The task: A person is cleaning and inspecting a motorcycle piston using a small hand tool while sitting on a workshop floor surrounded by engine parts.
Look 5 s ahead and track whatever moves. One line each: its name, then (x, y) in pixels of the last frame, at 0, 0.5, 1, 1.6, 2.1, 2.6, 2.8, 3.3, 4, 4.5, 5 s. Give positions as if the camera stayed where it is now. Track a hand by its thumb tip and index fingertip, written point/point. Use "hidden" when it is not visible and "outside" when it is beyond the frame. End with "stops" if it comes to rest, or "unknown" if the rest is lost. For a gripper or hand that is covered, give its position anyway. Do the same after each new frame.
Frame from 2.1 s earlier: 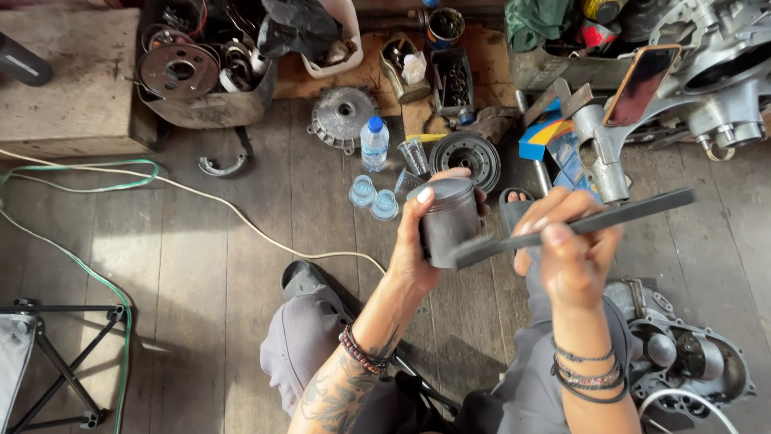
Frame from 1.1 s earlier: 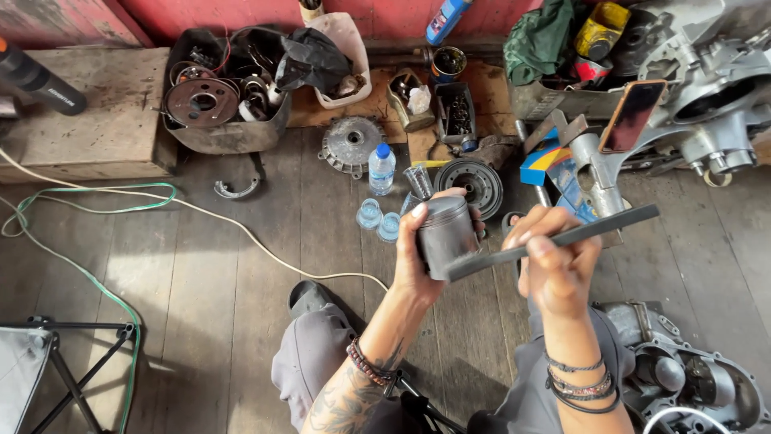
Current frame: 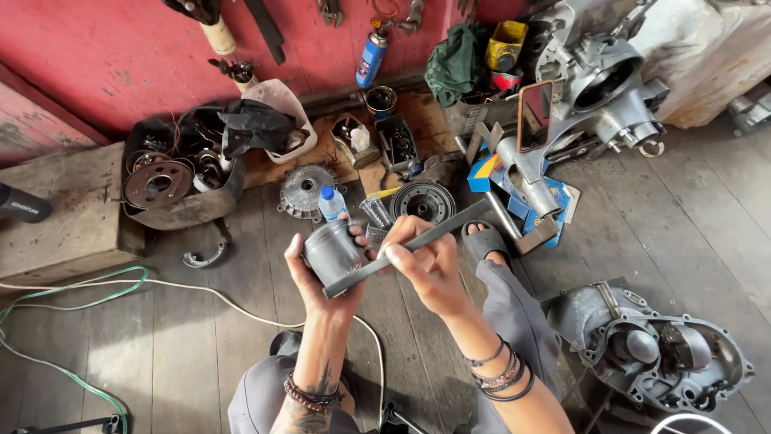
gray metal piston: (335, 256) (339, 259) (336, 262) (325, 266) (340, 267) (344, 267) (347, 268) (356, 271) (355, 272) (357, 271) (362, 276)
long black-handled brush: (408, 247) (427, 227) (418, 232) (425, 230) (414, 242) (422, 238) (414, 252) (442, 224) (453, 222) (427, 249) (452, 224)
left hand: (290, 236)/(342, 212) (294, 235)/(346, 215) (291, 243)/(339, 215) (275, 246)/(327, 216) (302, 254)/(341, 217) (307, 251)/(349, 220) (310, 253)/(351, 221) (325, 253)/(365, 221) (319, 256)/(363, 222) (323, 256)/(364, 222) (334, 262)/(387, 237)
right hand: (388, 245)/(390, 255) (410, 222)/(410, 234) (410, 227)/(409, 238) (418, 226)/(419, 233) (413, 231)/(412, 241) (413, 236)/(410, 246) (402, 249)/(399, 259) (437, 220)/(432, 228) (447, 218)/(441, 226) (422, 247)/(417, 256) (453, 219)/(445, 229)

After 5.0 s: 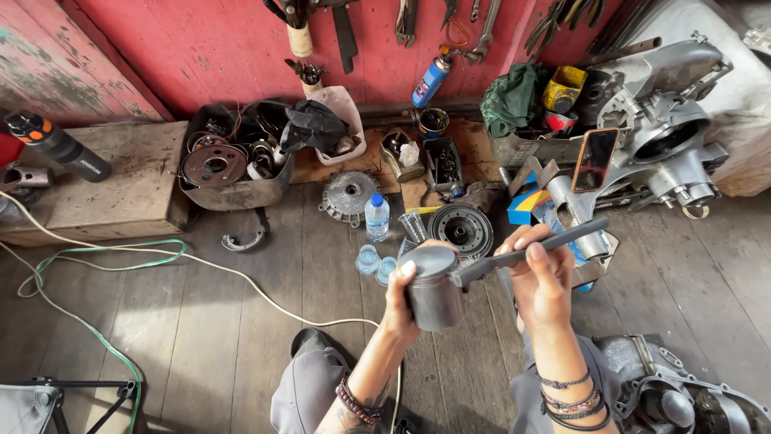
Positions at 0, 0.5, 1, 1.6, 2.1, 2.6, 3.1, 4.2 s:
long black-handled brush: (530, 251) (518, 263) (503, 284) (535, 257) (509, 272) (525, 266) (534, 263) (527, 243)
left hand: (410, 269)/(459, 253) (404, 255)/(449, 256) (415, 257)/(452, 258) (405, 253)/(442, 251) (405, 252)/(440, 245) (412, 246)/(445, 240) (409, 247)/(452, 249) (406, 244)/(447, 240)
right hand: (535, 246)/(520, 254) (521, 261)/(506, 268) (494, 290)/(484, 292) (528, 258)/(523, 257) (501, 278)/(494, 274) (526, 265)/(511, 268) (534, 260)/(514, 264) (527, 236)/(512, 243)

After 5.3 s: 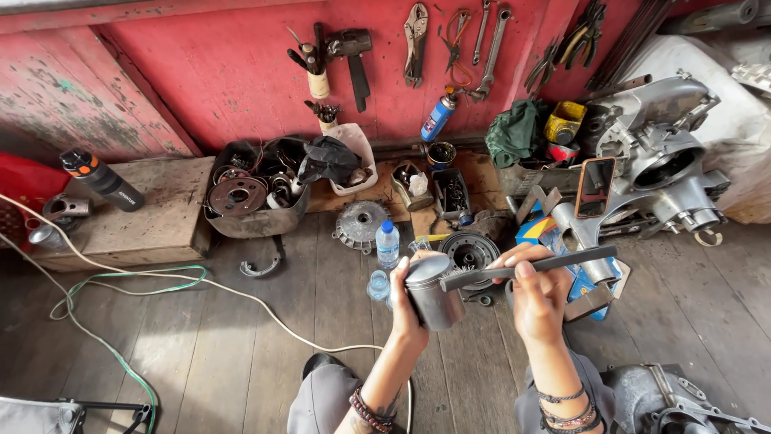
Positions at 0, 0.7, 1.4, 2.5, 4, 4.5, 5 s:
long black-handled brush: (528, 266) (514, 277) (509, 283) (504, 284) (517, 277) (527, 273) (519, 274)
right hand: (524, 264)/(510, 271) (506, 275)/(492, 281) (499, 284)/(488, 289) (494, 283)/(484, 288) (511, 276)/(498, 280) stops

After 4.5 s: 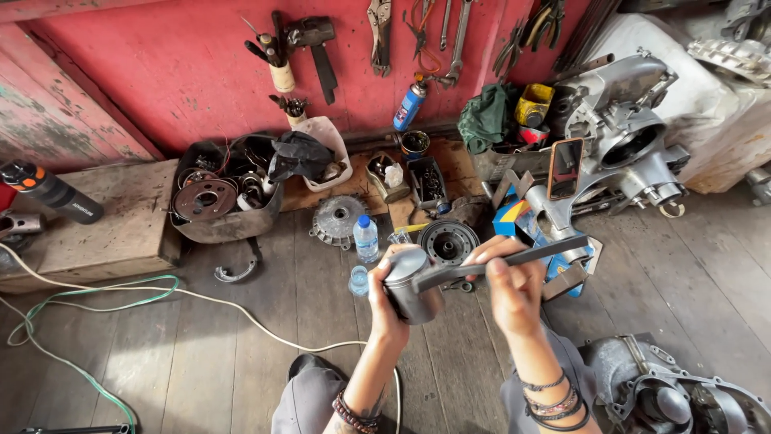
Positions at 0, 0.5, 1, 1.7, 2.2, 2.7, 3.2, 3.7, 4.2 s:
gray metal piston: (413, 286) (415, 284) (415, 284) (388, 278) (381, 322) (388, 404) outside outside outside
long black-handled brush: (500, 263) (492, 264) (468, 282) (386, 353) outside outside outside outside outside
left hand: (385, 261)/(416, 248) (388, 261)/(419, 245) (387, 261)/(417, 246) (364, 259)/(397, 259) (353, 289)/(388, 285) (349, 369)/(400, 355) outside outside outside
right hand: (492, 264)/(477, 269) (487, 262)/(473, 268) (459, 281)/(450, 285) (399, 341)/(386, 345) unknown

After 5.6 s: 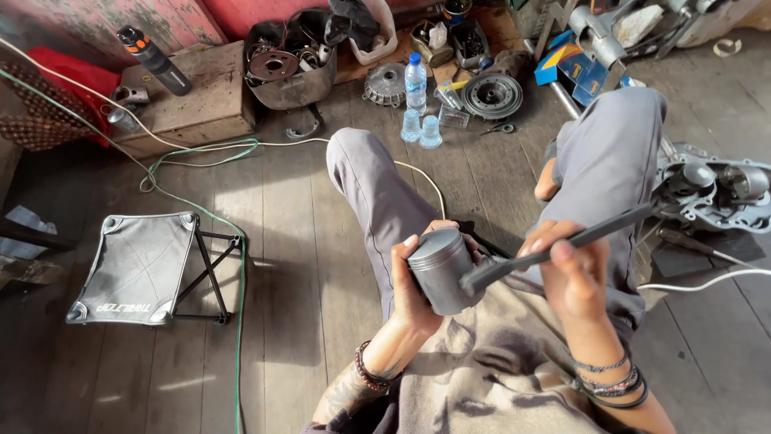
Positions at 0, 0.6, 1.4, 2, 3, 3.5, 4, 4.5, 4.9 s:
long black-handled brush: (555, 250) (543, 260) (566, 244) (541, 267) (546, 268) (542, 272) (547, 264) (545, 273) (552, 264)
left hand: (410, 237)/(453, 225) (406, 238)/(446, 222) (408, 240)/(441, 220) (407, 241)/(433, 216) (398, 244)/(437, 223) (404, 248)/(441, 228) stops
right hand: (560, 245)/(539, 252) (543, 254)/(522, 263) (562, 243)/(540, 249) (535, 267)/(516, 275) (548, 266)/(522, 274) (541, 269)/(518, 276) (549, 260)/(524, 268) (541, 272)/(520, 279) (554, 264)/(529, 268)

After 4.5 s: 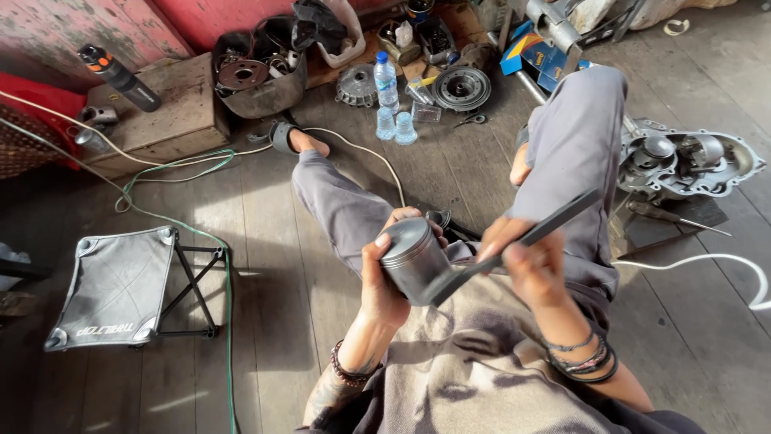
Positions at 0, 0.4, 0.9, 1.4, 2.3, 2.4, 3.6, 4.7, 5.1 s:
gray metal piston: (416, 260) (414, 260) (411, 265) (408, 265) (394, 276) (390, 280) (411, 262) (421, 259) (428, 259)
long black-handled brush: (512, 248) (517, 238) (539, 219) (504, 260) (512, 233) (503, 243) (531, 264) stops
left hand: (381, 236)/(415, 213) (382, 235)/(416, 212) (373, 240)/(415, 214) (367, 241)/(413, 215) (349, 242)/(405, 227) (346, 245)/(404, 231) (370, 245)/(405, 213) (391, 252)/(415, 203) (405, 249)/(423, 206)
right hand: (507, 247)/(490, 256) (518, 237)/(497, 245) (533, 218)/(515, 229) (500, 260)/(483, 270) (516, 229)/(497, 242) (511, 238)/(491, 252) (511, 276)/(492, 277) stops

